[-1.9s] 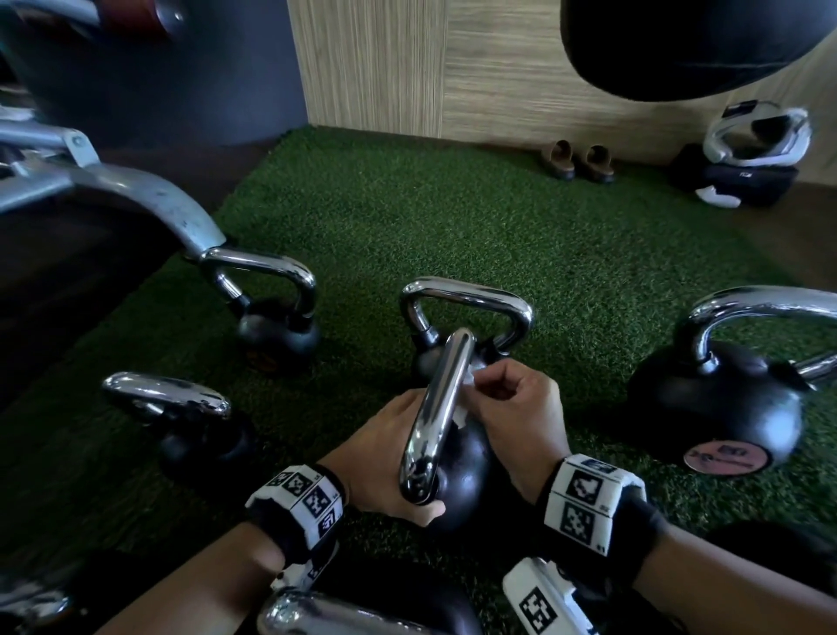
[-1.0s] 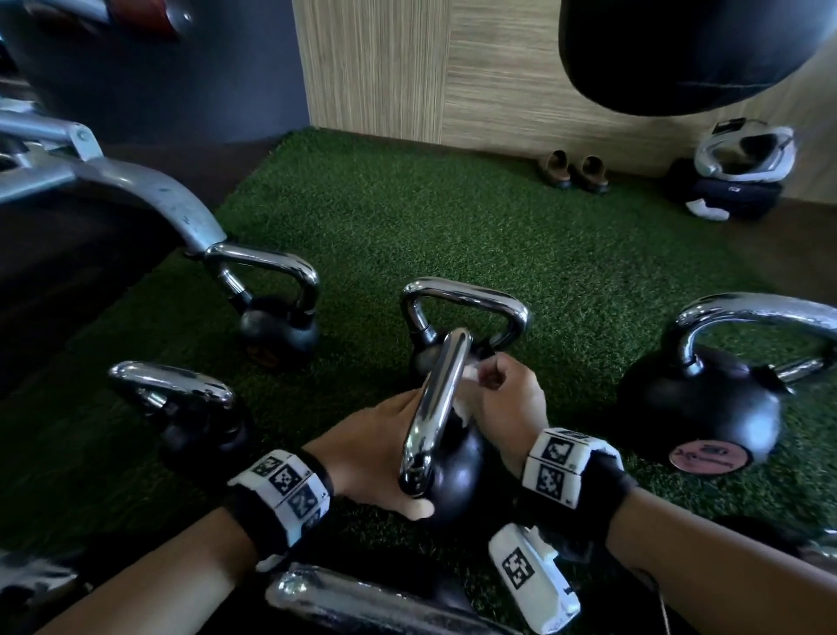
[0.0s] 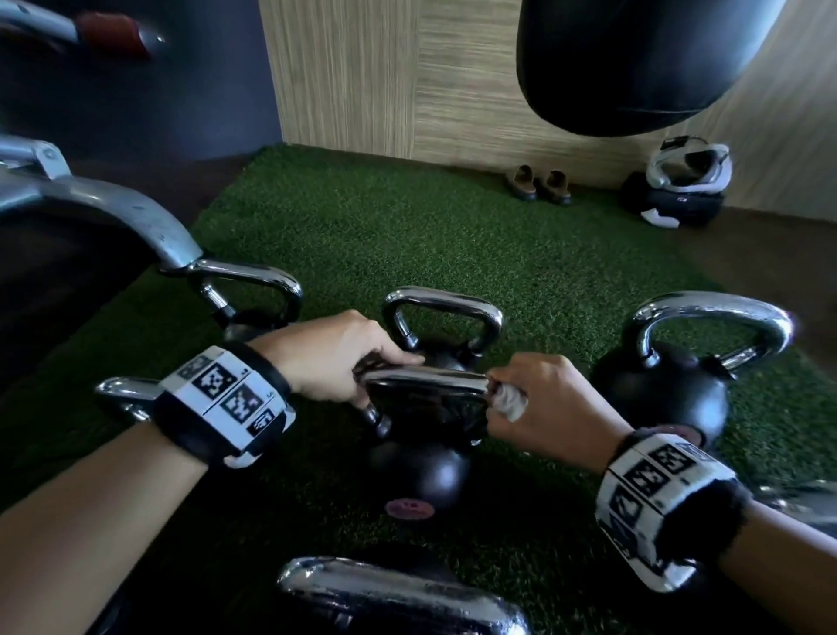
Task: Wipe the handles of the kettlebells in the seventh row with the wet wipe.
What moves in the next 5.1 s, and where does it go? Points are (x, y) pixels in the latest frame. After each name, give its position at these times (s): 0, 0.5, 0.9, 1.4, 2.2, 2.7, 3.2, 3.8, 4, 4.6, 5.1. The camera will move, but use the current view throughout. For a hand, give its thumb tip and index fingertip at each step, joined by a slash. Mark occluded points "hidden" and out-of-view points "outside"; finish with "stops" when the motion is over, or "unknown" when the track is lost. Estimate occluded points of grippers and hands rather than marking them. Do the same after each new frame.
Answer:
white wet wipe: (507, 399) (529, 411) (447, 524) outside outside (518, 634) outside (533, 629) (430, 618) (377, 568) (359, 597)
black kettlebell with chrome handle: (421, 439) (311, 446) outside stops
black kettlebell with chrome handle: (399, 602) (399, 602) (399, 602) (399, 602) (388, 628) (391, 630) (392, 630) outside outside outside (409, 617)
left hand: (371, 409)/(430, 358) (342, 376)/(370, 327) (278, 485)/(326, 482) outside/(335, 571) outside/(374, 573) outside/(375, 551) outside/(374, 585) (292, 511)/(312, 489) (355, 535)/(398, 552) (378, 558)/(408, 515) (358, 588)/(374, 574)
right hand: (489, 417)/(500, 414) (516, 423)/(499, 397) (430, 528)/(418, 497) outside/(443, 585) (432, 621)/(436, 628) (530, 621)/(509, 604) outside/(513, 621) (556, 621)/(556, 613) (463, 617)/(467, 603) (560, 601)/(514, 586) outside/(458, 617)

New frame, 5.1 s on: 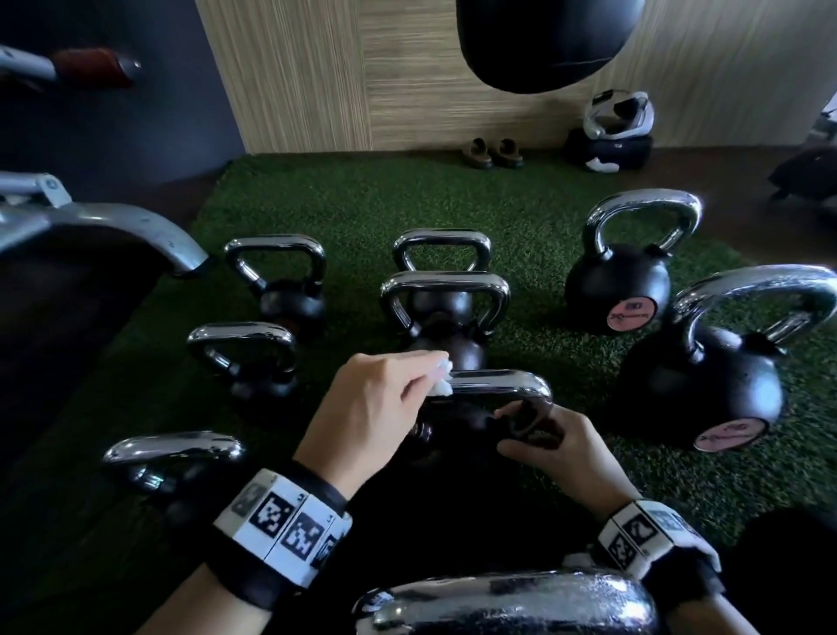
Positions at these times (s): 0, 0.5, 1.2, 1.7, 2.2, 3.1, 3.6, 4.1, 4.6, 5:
white wet wipe: (441, 378) (384, 387) (399, 441) (441, 383) (439, 360) (452, 386) (475, 457) (467, 476) (425, 333) (455, 337)
left hand: (440, 372)/(447, 365) (374, 398)/(384, 365) (398, 433)/(408, 445) (438, 369)/(442, 373) (439, 342)/(446, 344) (462, 384)/(448, 381) (476, 464)/(464, 450) (470, 481)/(465, 475) (423, 331)/(395, 344) (434, 332)/(458, 339)
right hand: (497, 451)/(502, 419) (497, 451)/(502, 420) (501, 456)/(504, 422) (521, 476)/(498, 461) (476, 440)/(475, 400) (479, 442)/(478, 397) (481, 443)/(478, 398) (482, 440)/(477, 405) (458, 369)/(447, 324) (458, 348)/(465, 320)

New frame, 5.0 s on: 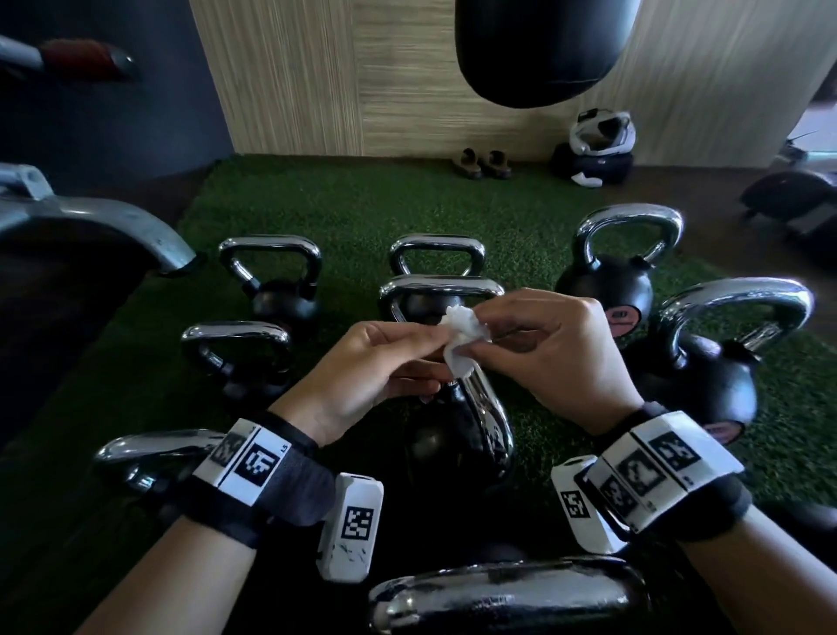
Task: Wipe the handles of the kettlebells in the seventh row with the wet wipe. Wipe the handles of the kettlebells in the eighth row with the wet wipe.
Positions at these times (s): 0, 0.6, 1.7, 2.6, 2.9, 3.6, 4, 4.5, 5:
white wet wipe: (462, 338) (499, 367) (479, 332) (483, 391) (477, 421) (464, 450) (470, 423) (482, 355) (480, 351)
left hand: (443, 332)/(464, 340) (506, 493)/(435, 376) (477, 487)/(466, 386) (473, 472)/(478, 378) (467, 477)/(463, 421) (467, 491)/(465, 386) (469, 490)/(473, 398) (467, 494)/(468, 380) (470, 490)/(465, 380)
right hand: (464, 349)/(471, 321) (503, 366)/(499, 355) (484, 343)/(483, 326) (472, 397)/(476, 381) (469, 438)/(481, 421) (458, 441)/(451, 438) (463, 432)/(457, 417) (471, 370)/(473, 361) (468, 367)/(479, 367)

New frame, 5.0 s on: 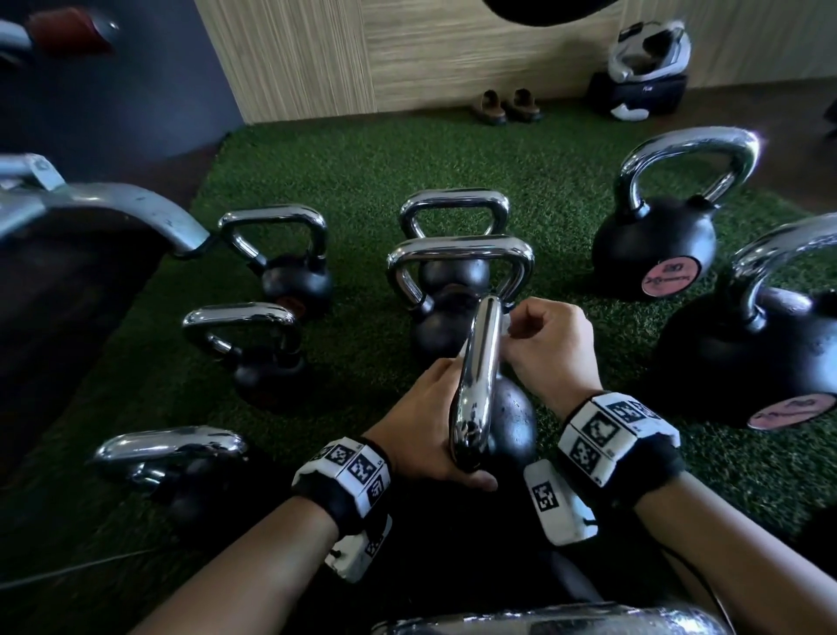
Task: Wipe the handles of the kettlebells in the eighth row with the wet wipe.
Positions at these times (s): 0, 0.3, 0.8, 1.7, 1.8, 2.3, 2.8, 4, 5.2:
white wet wipe: (505, 323) (507, 319) (511, 312) (620, 363) (667, 389) (593, 634) outside outside outside
black kettlebell with chrome handle: (487, 398) (487, 400) (488, 394) (497, 415) (498, 432) stops
black kettlebell with chrome handle: (549, 621) (549, 621) (549, 621) (549, 621) (549, 621) outside outside outside outside
left hand: (498, 482)/(488, 357) (498, 484)/(479, 364) (514, 435)/(499, 342) (393, 406)/(415, 341) (354, 474)/(411, 420) outside/(508, 586) outside/(504, 602) outside/(428, 558) outside/(624, 627)
right hand: (491, 342)/(503, 342) (489, 349)/(510, 357) (504, 331)/(467, 300) (606, 390)/(586, 338) (643, 423)/(643, 363) (585, 630)/(570, 586) outside outside outside

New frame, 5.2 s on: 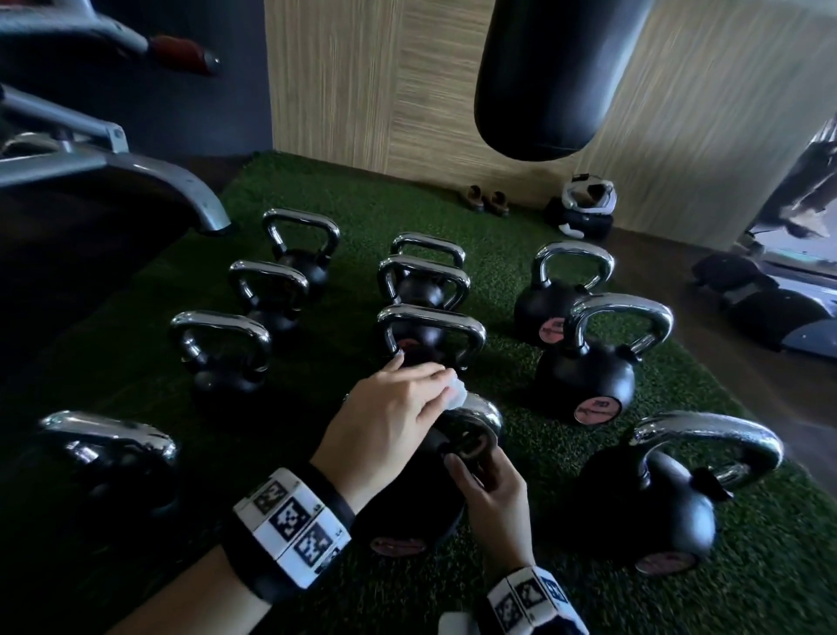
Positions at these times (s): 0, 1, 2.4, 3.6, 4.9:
white wet wipe: (454, 393) (343, 433) (409, 377) (408, 500) (483, 378)
black kettlebell with chrome handle: (418, 471) (414, 460) (422, 447) (423, 445) (426, 456)
left hand: (454, 388)/(457, 378) (345, 445)/(340, 421) (409, 375)/(409, 368) (413, 504)/(411, 490) (416, 514)/(401, 403)
right hand: (450, 459)/(456, 446) (450, 464)/(458, 441) (426, 437)/(425, 426) (429, 447)/(432, 429) (481, 385)/(486, 372)

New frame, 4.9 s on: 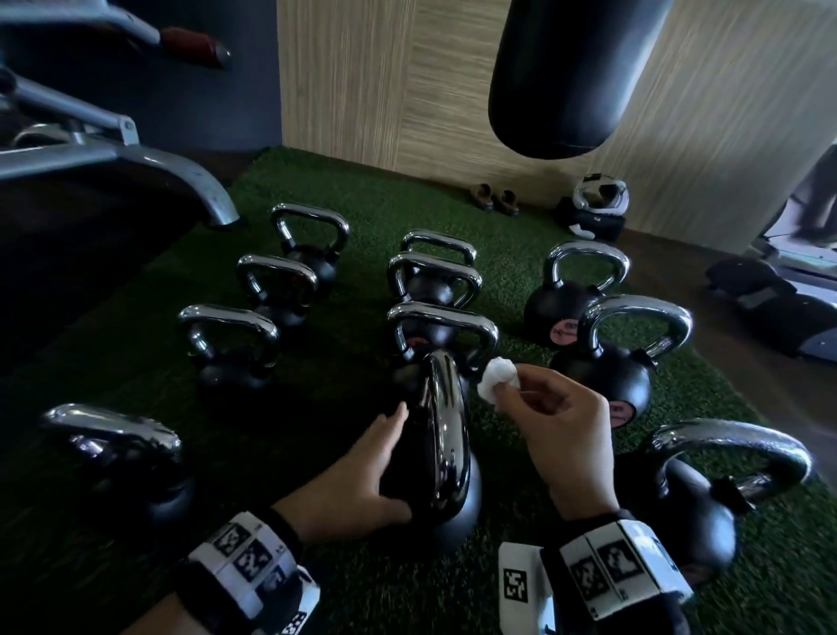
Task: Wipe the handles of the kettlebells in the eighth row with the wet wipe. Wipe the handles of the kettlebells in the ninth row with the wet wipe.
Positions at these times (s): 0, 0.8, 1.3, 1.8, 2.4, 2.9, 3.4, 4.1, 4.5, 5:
white wet wipe: (498, 380) (460, 405) (469, 360) (428, 390) (413, 460) (409, 481) (439, 421) hidden hidden (479, 374)
black kettlebell with chrome handle: (438, 458) (429, 454) (429, 449) (426, 441) (418, 446) stops
left hand: (427, 519)/(412, 403) (431, 512)/(435, 417) (427, 496)/(435, 428) (420, 479)/(421, 436) (409, 498)/(409, 460) (410, 516)/(419, 461) (410, 515)/(434, 426) (407, 517)/(425, 423) (429, 502)/(405, 397) (423, 478)/(417, 414)
right hand: (497, 386)/(502, 373) (453, 403)/(460, 394) (476, 369)/(475, 349) (443, 398)/(433, 378) (420, 452)/(413, 441) (408, 465)/(396, 458) (429, 430)/(421, 412) (453, 393)/(456, 394) (440, 410)/(449, 413) (459, 394)/(447, 351)

